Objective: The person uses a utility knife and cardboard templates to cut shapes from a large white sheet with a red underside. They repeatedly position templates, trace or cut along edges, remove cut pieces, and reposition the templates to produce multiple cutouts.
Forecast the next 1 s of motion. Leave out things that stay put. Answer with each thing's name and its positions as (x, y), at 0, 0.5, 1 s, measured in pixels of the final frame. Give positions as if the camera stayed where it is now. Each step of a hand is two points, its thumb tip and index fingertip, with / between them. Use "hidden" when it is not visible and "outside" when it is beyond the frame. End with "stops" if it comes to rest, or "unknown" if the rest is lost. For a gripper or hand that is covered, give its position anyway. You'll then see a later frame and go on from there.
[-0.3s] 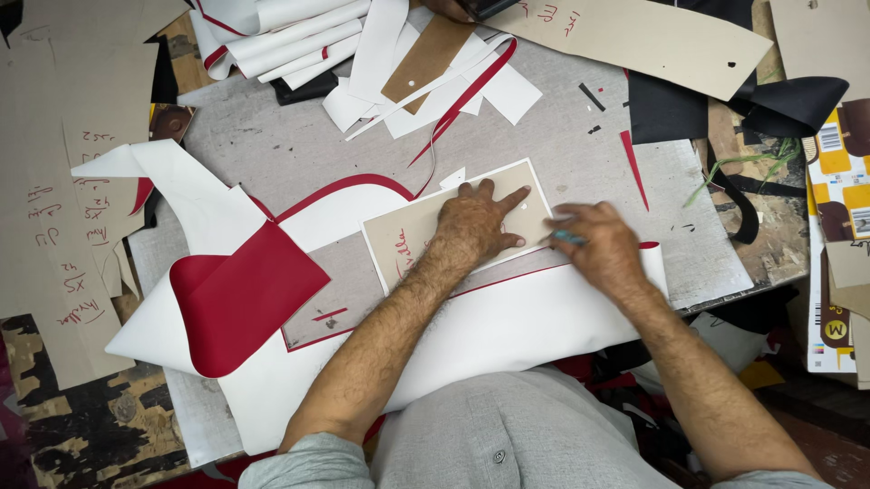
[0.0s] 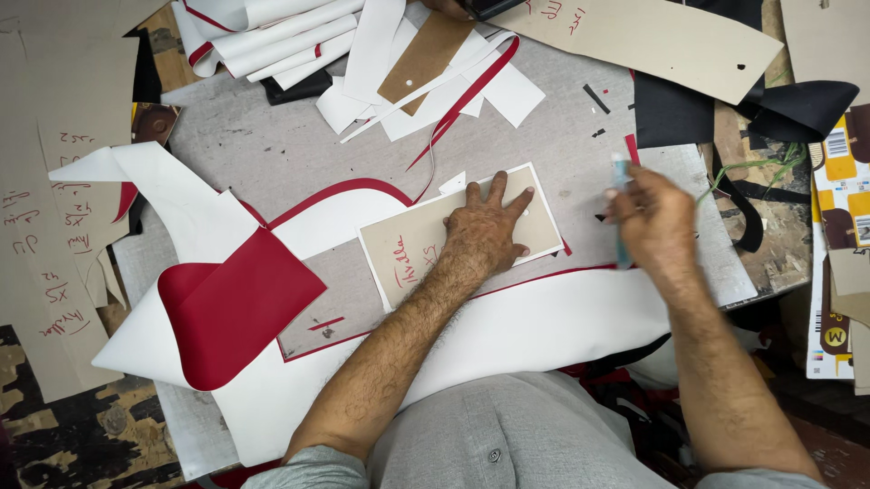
light blue utility knife: (621, 211) (545, 190) hidden
right hand: (606, 196)/(610, 170) (535, 186)/(536, 164) (544, 212)/(542, 189)

